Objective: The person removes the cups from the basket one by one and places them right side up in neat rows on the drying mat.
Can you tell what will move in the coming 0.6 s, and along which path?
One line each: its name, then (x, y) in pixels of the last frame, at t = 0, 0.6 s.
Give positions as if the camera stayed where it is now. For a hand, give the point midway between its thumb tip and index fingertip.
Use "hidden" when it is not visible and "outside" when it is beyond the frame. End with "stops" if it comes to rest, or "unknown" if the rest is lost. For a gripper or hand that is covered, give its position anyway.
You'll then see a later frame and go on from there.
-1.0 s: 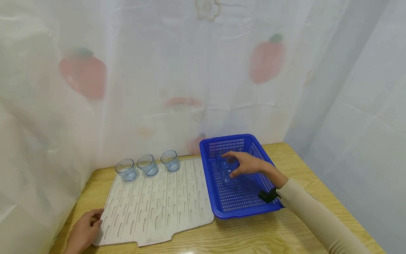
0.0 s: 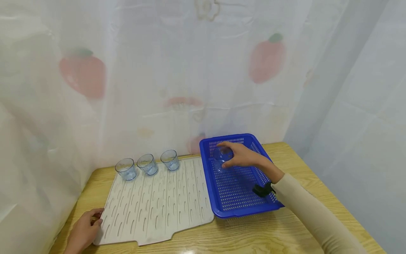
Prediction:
clear blue glass cup: (223, 158) (211, 154)
right hand: (218, 157) (206, 151)

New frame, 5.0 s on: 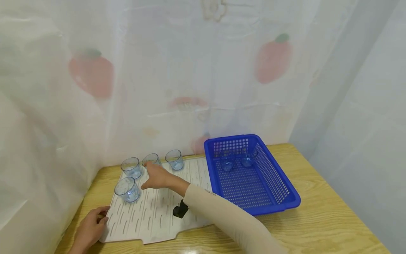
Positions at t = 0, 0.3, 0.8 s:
right hand: (139, 176) (147, 167) (176, 150)

